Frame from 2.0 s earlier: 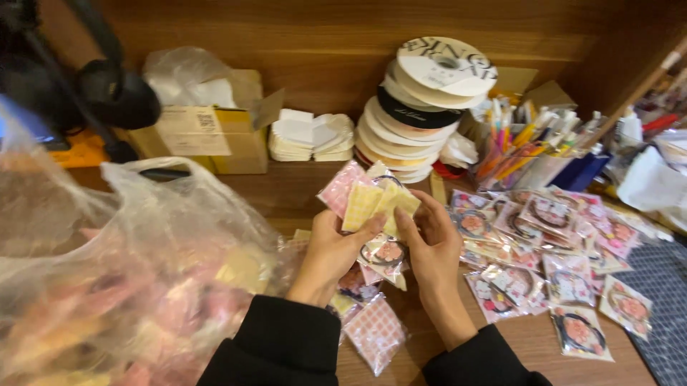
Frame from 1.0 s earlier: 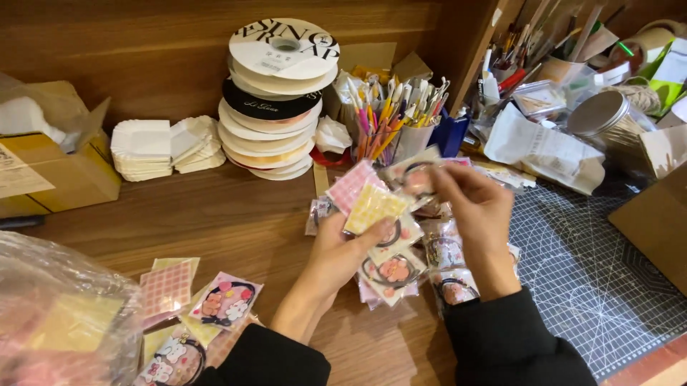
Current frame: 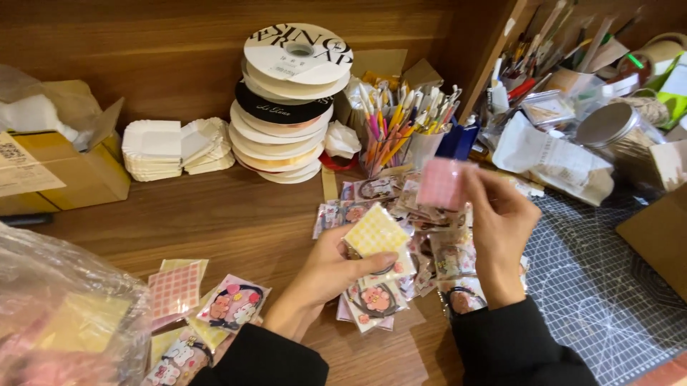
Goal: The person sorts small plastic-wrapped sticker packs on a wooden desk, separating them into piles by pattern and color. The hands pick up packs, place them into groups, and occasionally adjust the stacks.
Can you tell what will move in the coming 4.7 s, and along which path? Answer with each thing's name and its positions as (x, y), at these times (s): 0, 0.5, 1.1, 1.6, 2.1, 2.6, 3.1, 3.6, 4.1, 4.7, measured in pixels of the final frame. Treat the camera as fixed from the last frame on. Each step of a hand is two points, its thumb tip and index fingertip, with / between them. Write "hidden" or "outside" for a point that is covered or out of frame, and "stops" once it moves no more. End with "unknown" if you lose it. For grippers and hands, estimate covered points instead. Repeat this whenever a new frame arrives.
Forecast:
bunch of yellow and pink packs: (377, 257) (373, 259) (372, 259) (370, 246) (364, 243) (378, 270) (378, 242) (370, 223) hidden hidden
bunch of pink checked and cartoon packs: (202, 311) (202, 311) (202, 311) (202, 311) (202, 311) (202, 311) (202, 311) (202, 311) (202, 311) (171, 296)
left hand: (396, 267)/(383, 241) (393, 274)/(383, 239) (381, 258)/(369, 212) (380, 258)/(360, 199) (371, 243)/(347, 201) (387, 270)/(378, 208) (378, 241)/(358, 203) (369, 211)/(356, 190) (320, 206)/(322, 187) (172, 319)/(182, 256)
right hand: (465, 169)/(466, 169) (386, 224)/(388, 196) (425, 192)/(433, 205) (450, 173)/(460, 166) (416, 194)/(416, 192) (428, 200)/(435, 191) (382, 221)/(390, 195) (377, 225)/(382, 201) (439, 182)/(437, 166) (195, 335)/(209, 251)

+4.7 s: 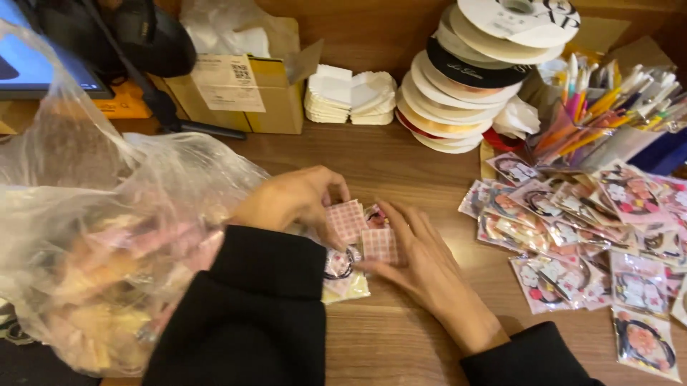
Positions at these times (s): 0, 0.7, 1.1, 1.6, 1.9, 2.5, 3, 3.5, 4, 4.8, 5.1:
bunch of pink checked and cartoon packs: (360, 231) (423, 190) (502, 204) (525, 223) (529, 218) (524, 227) (528, 228) (525, 227) (522, 229) (515, 236) (527, 251)
left hand: (338, 250)/(344, 198) (426, 212)/(427, 182) (496, 207)/(478, 206) (523, 228)/(482, 222) (503, 225)/(485, 213) (533, 234)/(494, 227) (530, 240)/(498, 232) (502, 238)/(485, 223) (506, 235)/(491, 225) (497, 225)/(498, 224) (523, 260)/(506, 210)
right hand: (357, 270)/(377, 200) (419, 220)/(435, 201) (479, 227)/(508, 200) (529, 198)/(529, 189) (649, 189)/(673, 159) (572, 196)/(580, 179) (542, 216)/(554, 196) (598, 202)/(616, 192) (617, 196)/(635, 185) (583, 207)/(607, 192) (548, 214)/(543, 208)

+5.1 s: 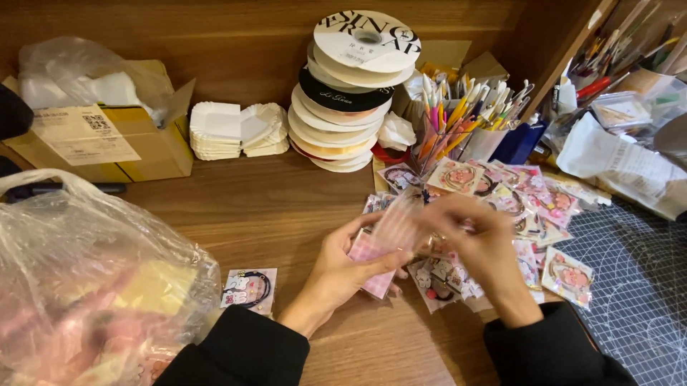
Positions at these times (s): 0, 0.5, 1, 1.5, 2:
bunch of pink checked and cartoon packs: (375, 261) (386, 239) hidden hidden hidden
white cartoon pack with black ring: (249, 288) (249, 288) (256, 284) (372, 223) (461, 216)
pale yellow pack: hidden hidden (259, 320) (259, 320) (282, 297)
left hand: (405, 262)/(391, 217) (382, 227)/(385, 201) (248, 306)/(262, 245) (381, 236)/(369, 241) (300, 300)/(296, 278)
right hand: (423, 214)/(419, 209) (407, 235)/(410, 198) (451, 212)/(467, 189) (396, 230)/(398, 208) (448, 207)/(450, 188)

